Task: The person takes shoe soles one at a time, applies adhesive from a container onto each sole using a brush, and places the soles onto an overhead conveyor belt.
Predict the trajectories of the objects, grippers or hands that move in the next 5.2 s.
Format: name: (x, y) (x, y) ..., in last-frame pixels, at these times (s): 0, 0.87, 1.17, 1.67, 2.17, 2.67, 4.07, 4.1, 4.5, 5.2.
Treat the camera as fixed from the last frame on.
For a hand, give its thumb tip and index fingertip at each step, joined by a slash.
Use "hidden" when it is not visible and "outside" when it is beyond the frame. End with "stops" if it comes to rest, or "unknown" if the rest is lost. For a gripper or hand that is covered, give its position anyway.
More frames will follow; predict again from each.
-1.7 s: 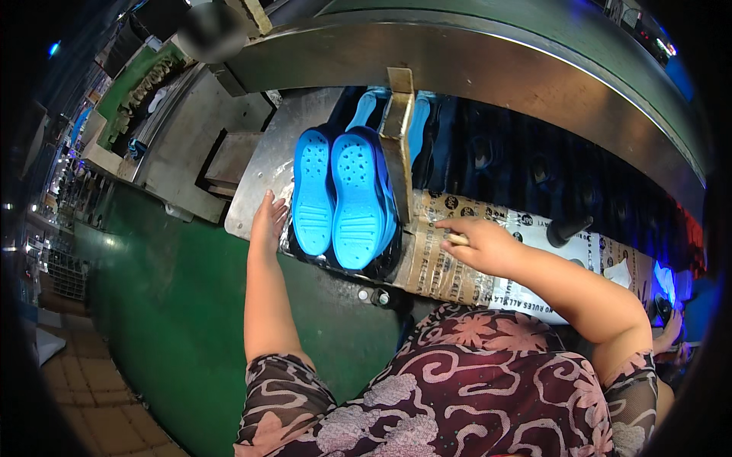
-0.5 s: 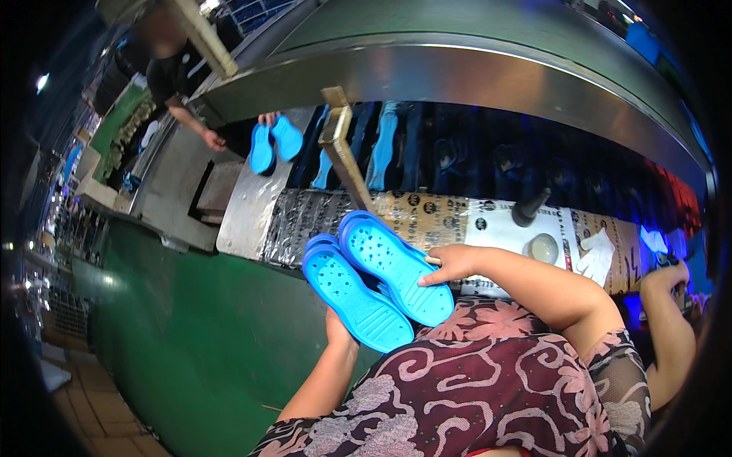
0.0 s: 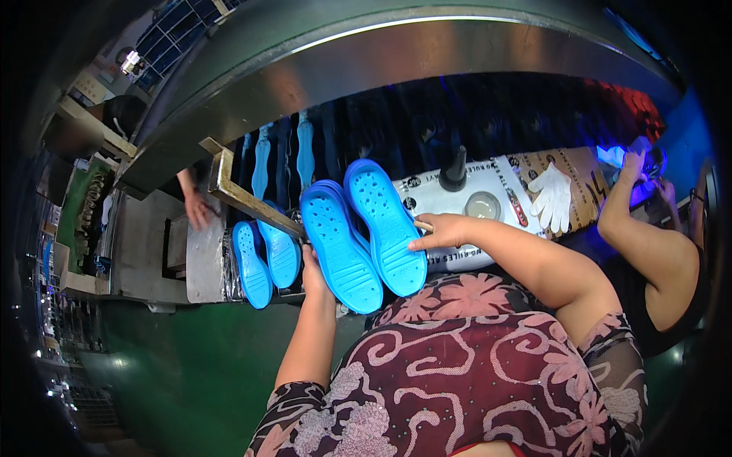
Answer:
wooden-handled glue brush: (423, 226) (399, 220) (425, 197) (518, 205) (521, 199) (522, 195) (502, 221) (502, 221) (500, 224) (487, 226)
pile of blue shoe soles: (361, 240) (335, 227) (361, 216) stops
small stack of blue shoe soles: (385, 226) (355, 218) (353, 218) (368, 218) (373, 197) (373, 202) (385, 151) (385, 150) (383, 154) (361, 169)
small stack of blue shoe soles: (340, 249) (309, 236) (315, 237) stops
left hand: (304, 246)/(327, 240) (302, 258)/(291, 255) (296, 287)/(290, 283) (355, 271)/(360, 275) (399, 258)/(392, 245) (395, 245)/(382, 233) (425, 214)/(408, 198) (425, 214)/(409, 199) (425, 219)/(409, 201) (433, 221)/(420, 207)
right hand: (410, 251)/(419, 220) (389, 243)/(394, 213) (412, 203)/(407, 191) (540, 182)/(509, 190) (513, 185)/(506, 195) (511, 183)/(507, 195) (487, 212)/(487, 218) (485, 213)/(486, 218) (483, 219)/(485, 222) (467, 221)/(473, 224)

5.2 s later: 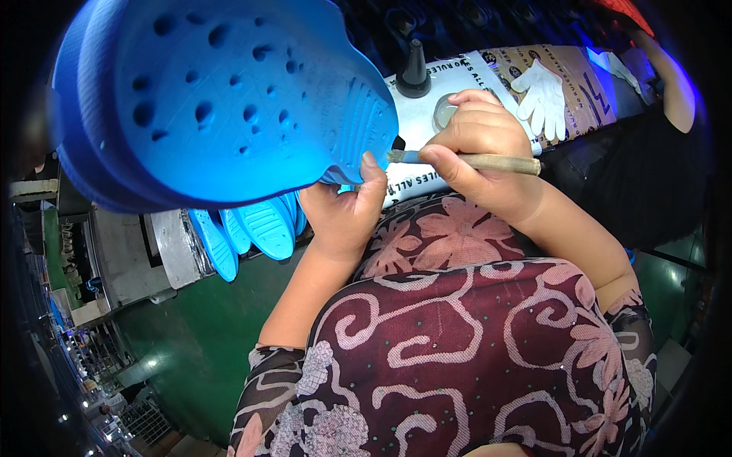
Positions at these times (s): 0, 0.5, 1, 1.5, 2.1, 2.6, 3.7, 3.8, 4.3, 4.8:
wooden-handled glue brush: (463, 161) (462, 154) (501, 126) (565, 118) (528, 106) (583, 87) (582, 133) (566, 132) (520, 137) (515, 124)
small stack of blue shoe soles: (252, 109) (230, 145) (244, 109) (369, 108) (373, 102) (377, 79) hidden hidden hidden hidden
small stack of blue shoe soles: (265, 226) (265, 226) (265, 226) (265, 226) (265, 226) (265, 226) (265, 226) (265, 226) (237, 212) (251, 148)
left hand: (373, 159)/(348, 140) (372, 161)/(344, 133) (361, 154)/(335, 132) (398, 154)/(391, 136) (406, 129)/(409, 123) (419, 114)/(414, 99) (379, 74)/(378, 63) (259, 177)/(247, 166) (252, 249)/(247, 243) (332, 191)/(318, 175)
right hand: (426, 156)/(438, 158) (423, 145)/(441, 152) (467, 109)/(474, 124) (578, 88)/(552, 105) (561, 76)/(524, 87) (610, 80)/(577, 74) (586, 120)/(572, 125) (571, 116)/(555, 125) (532, 114)/(514, 127) (514, 97)/(495, 119)

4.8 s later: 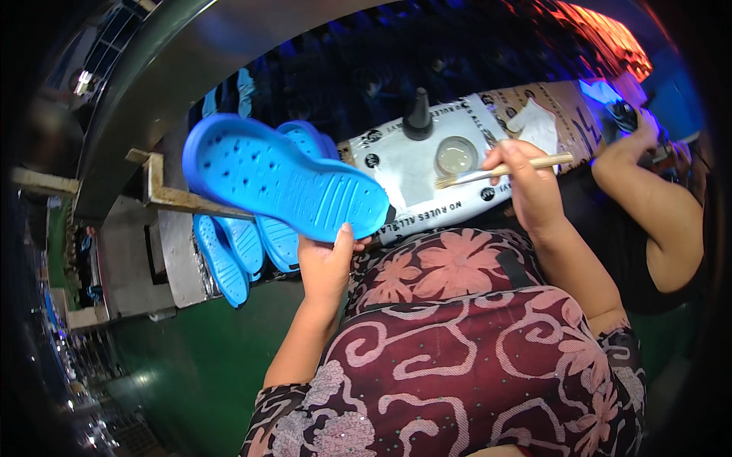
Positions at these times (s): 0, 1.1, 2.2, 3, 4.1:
wooden-handled glue brush: (503, 170) (489, 194) (480, 207) (552, 176) (566, 177)
small stack of blue shoe soles: (286, 183) (334, 134) (309, 140) (337, 44) hidden
left hand: (349, 224)/(337, 210) (379, 209)/(365, 185) (382, 205)/(368, 186) (369, 167)/(336, 117) (311, 176)/(297, 155)
right hand: (503, 147)/(487, 166) (463, 183)/(468, 192) (457, 195)/(463, 205) (535, 157)/(525, 176) (560, 161)/(545, 174)

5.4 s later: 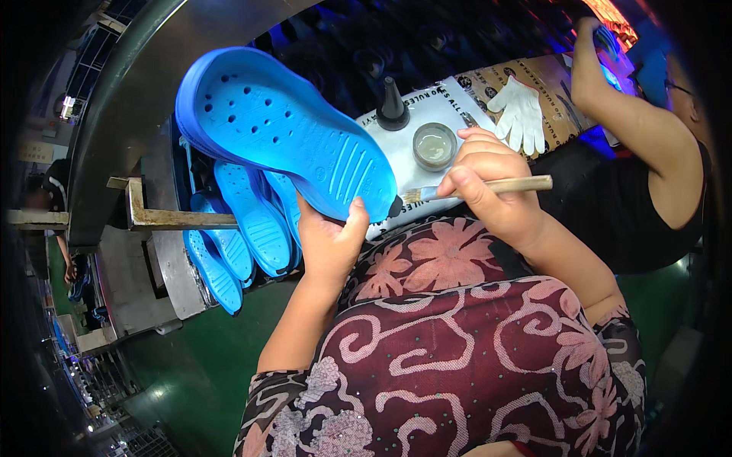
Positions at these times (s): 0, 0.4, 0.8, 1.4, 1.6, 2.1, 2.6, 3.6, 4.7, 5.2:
wooden-handled glue brush: (478, 189) (465, 195) (466, 191) (454, 211) (462, 208) (459, 203) (524, 169) (583, 173) (461, 137) (493, 133)
small stack of blue shoe soles: (292, 137) (293, 127) (294, 131) (281, 141) (271, 145) (268, 152) (227, 104) hidden hidden hidden
small stack of blue shoe soles: (253, 217) (253, 217) (253, 217) (253, 217) (253, 217) (253, 217) (253, 217) (253, 217) (259, 200) (260, 179)
left hand: (358, 199)/(319, 167) (367, 197)/(329, 165) (366, 200)/(328, 167) (367, 200)/(325, 169) (364, 199)/(321, 169) (365, 203)/(327, 179) (344, 172)/(298, 129) (412, 94)/(403, 72) (254, 244)/(260, 237) (310, 220)/(290, 204)
right hand: (450, 174)/(455, 192) (433, 188)/(444, 193) (433, 188)/(445, 192) (427, 204)/(439, 208) (434, 202)/(441, 208) (436, 197)/(438, 205) (509, 144)/(499, 166) (583, 151)/(565, 166) (448, 132)/(453, 139) (492, 110)/(478, 129)

